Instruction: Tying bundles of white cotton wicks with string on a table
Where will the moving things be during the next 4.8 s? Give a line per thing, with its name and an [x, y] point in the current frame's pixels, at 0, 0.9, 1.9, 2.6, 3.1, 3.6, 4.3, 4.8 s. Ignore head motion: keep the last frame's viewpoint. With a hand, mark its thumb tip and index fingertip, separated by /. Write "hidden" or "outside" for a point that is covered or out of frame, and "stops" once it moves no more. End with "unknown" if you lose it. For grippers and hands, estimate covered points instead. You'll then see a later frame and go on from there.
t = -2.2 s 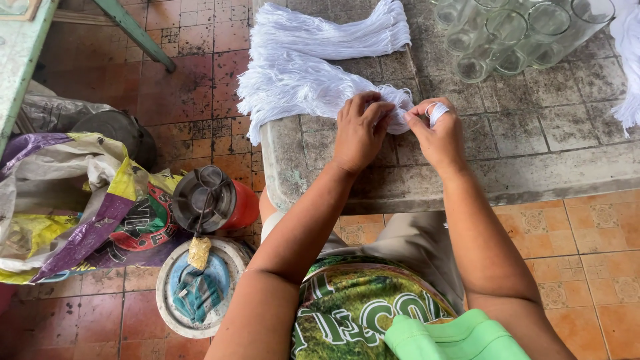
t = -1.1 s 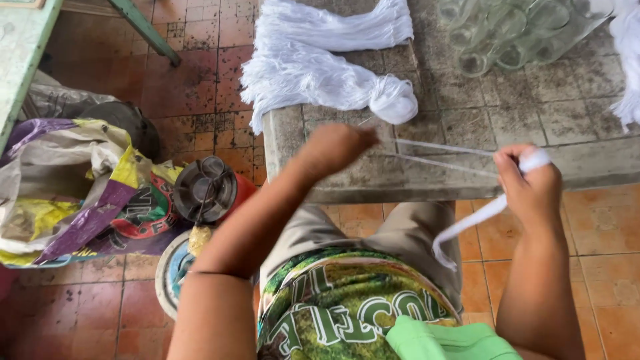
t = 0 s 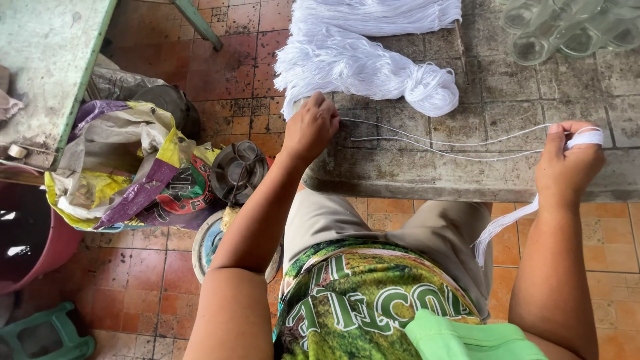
small bunch of white cotton wicks: [560, 165] [620, 181] [493, 172] [479, 163] [469, 163] [495, 170] [490, 175] [465, 191]
left hand: [341, 118]/[332, 118] [342, 122]/[344, 116] [453, 148]/[457, 137] [443, 138]/[440, 137] [442, 145]/[442, 144] [443, 158]/[447, 155] [443, 154]/[438, 152] [458, 155]/[461, 155]
right hand: [559, 127]/[559, 129] outside [459, 146]/[507, 104] [467, 138]/[467, 126] [439, 152]/[443, 148] [465, 154]/[458, 158] [475, 161]/[465, 166] [441, 212]/[449, 198]

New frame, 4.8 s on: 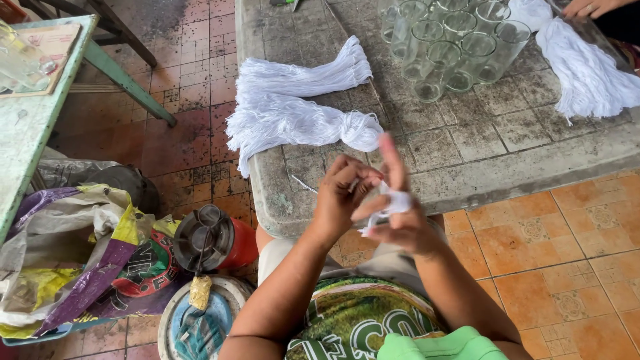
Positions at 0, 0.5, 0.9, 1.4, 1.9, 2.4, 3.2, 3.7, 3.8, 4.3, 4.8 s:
small bunch of white cotton wicks: [390, 205] [467, 152] [410, 153] [490, 178] [473, 182] [468, 171] [467, 170] [467, 172] [468, 174] [508, 172] [409, 164]
left hand: [379, 178]/[382, 178] [349, 142]/[352, 133] [345, 144]/[351, 133] [426, 185]/[429, 145] [332, 171]/[321, 173] [273, 168]/[272, 164] [302, 182]/[297, 180] [297, 185]/[293, 185] [297, 182]/[295, 185] [287, 179]/[283, 169] [351, 156]/[358, 140]
right hand: [375, 225]/[379, 213] [432, 140]/[433, 135] [374, 139]/[377, 137] [472, 185]/[471, 182] [455, 166]/[459, 169] [462, 147]/[465, 149] [460, 148]/[462, 150] [460, 150]/[463, 153] [460, 150]/[463, 153] [505, 144]/[525, 132] [370, 168]/[383, 136]

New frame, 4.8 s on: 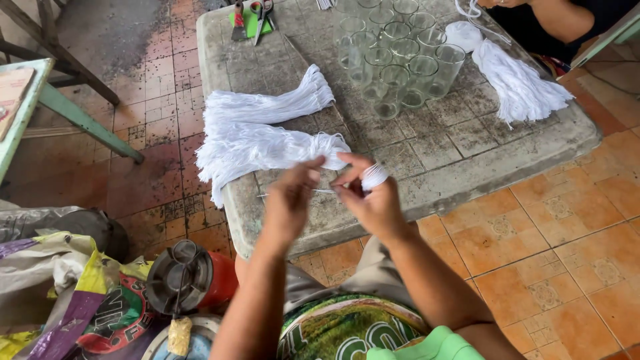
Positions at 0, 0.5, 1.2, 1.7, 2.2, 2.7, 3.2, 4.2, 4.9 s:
small bunch of white cotton wicks: [372, 178] [382, 187] [365, 199] [379, 196] [364, 200] [358, 215] [466, 163] [365, 167] [434, 197]
left hand: [318, 176]/[324, 161] [345, 188]/[344, 185] [333, 185]/[333, 183] [344, 195]/[343, 192] [346, 194]/[344, 188] [350, 197]/[350, 191] [318, 152]/[319, 146] [337, 172]/[335, 168] [378, 198]/[376, 192]
right hand: [338, 186]/[346, 155] [352, 185]/[364, 154] [349, 193]/[350, 189] [353, 189]/[358, 186] [373, 181]/[368, 189] [342, 220]/[343, 201] [445, 146]/[466, 141] [340, 158]/[338, 166] [424, 185]/[421, 189]

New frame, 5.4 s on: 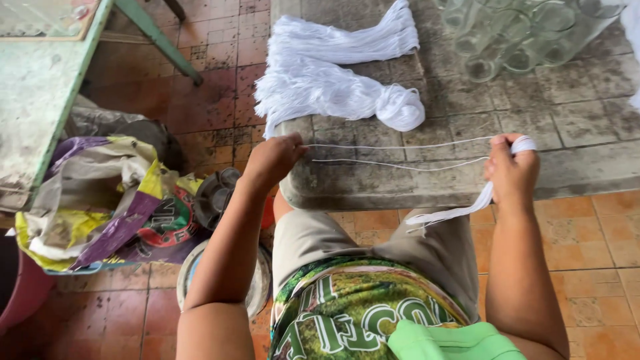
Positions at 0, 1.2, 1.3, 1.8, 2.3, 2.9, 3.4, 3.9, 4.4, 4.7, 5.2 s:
small bunch of white cotton wicks: [498, 178] [501, 181] [525, 181] [585, 147] [457, 180] [426, 189] [408, 196] [462, 193] [460, 183] [449, 184] [497, 162]
left hand: [306, 148]/[297, 149] [309, 152]/[310, 151] [310, 156]/[312, 149] [321, 131]/[314, 111] [423, 154]/[428, 143] [417, 164]/[416, 162] [417, 176]/[416, 172] [410, 158]/[412, 156] [418, 165]/[415, 161] [428, 164]/[429, 158] [441, 179]/[448, 184]
right hand: [498, 137]/[500, 142] [523, 137]/[525, 140] [551, 139]/[556, 140] [537, 127]/[548, 125] [434, 159]/[457, 119] [422, 161]/[407, 146] [409, 162]/[401, 155] [426, 163]/[439, 163] [436, 165]/[434, 168] [485, 157]/[455, 166] [581, 148]/[510, 107]

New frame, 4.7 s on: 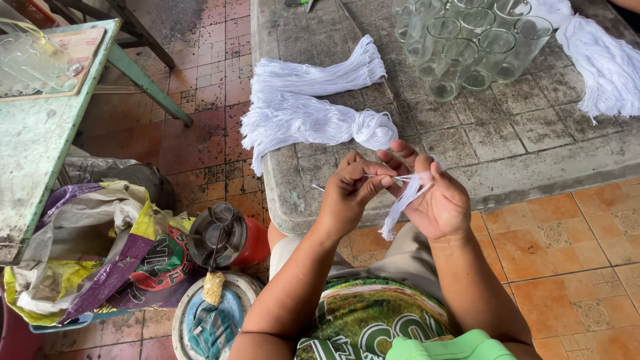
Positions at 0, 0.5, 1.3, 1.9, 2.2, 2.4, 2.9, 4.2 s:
small bunch of white cotton wicks: [410, 192] [450, 169] [410, 135] [414, 139] [449, 184] [484, 198] [482, 183] [483, 181]
left hand: [390, 176]/[391, 171] [408, 190]/[416, 194] [361, 140]/[364, 131] [364, 147]/[365, 131] [366, 149]/[364, 127] [439, 195]/[442, 160] [319, 166]/[312, 166] [300, 180]/[297, 181]
right hand: [435, 165]/[413, 176] [507, 149]/[450, 120] [382, 133]/[386, 132] [388, 137]/[391, 138] [456, 150]/[458, 153] [461, 189]/[460, 193] [473, 154]/[475, 156] [481, 147]/[485, 149]

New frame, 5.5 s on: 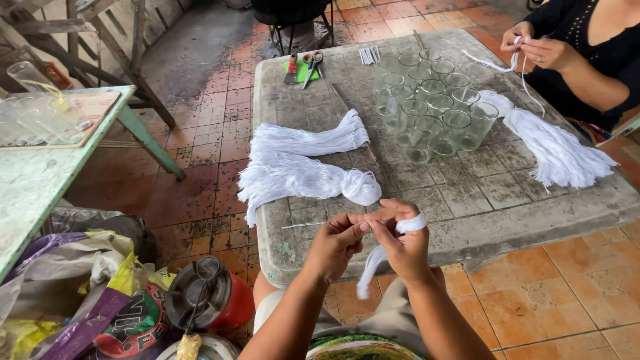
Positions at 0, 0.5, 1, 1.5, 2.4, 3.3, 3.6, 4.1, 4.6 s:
small bunch of white cotton wicks: [398, 232] [367, 261] [393, 232] [391, 236] [444, 226] [396, 218] [444, 226] [452, 241] [453, 236]
left hand: [370, 223]/[369, 221] [364, 233]/[361, 232] [356, 222]/[358, 219] [363, 226]/[360, 223] [376, 232]/[379, 228] [377, 204]/[377, 195] [360, 213]/[360, 218] [272, 216]/[269, 211] [312, 235]/[307, 236]
right hand: [373, 222]/[385, 204] [361, 227]/[353, 229] [369, 224]/[369, 224] [373, 226]/[372, 224] [461, 206]/[477, 175] [376, 219]/[376, 217] [431, 208]/[430, 213] [445, 206]/[444, 212] [456, 206]/[460, 207]

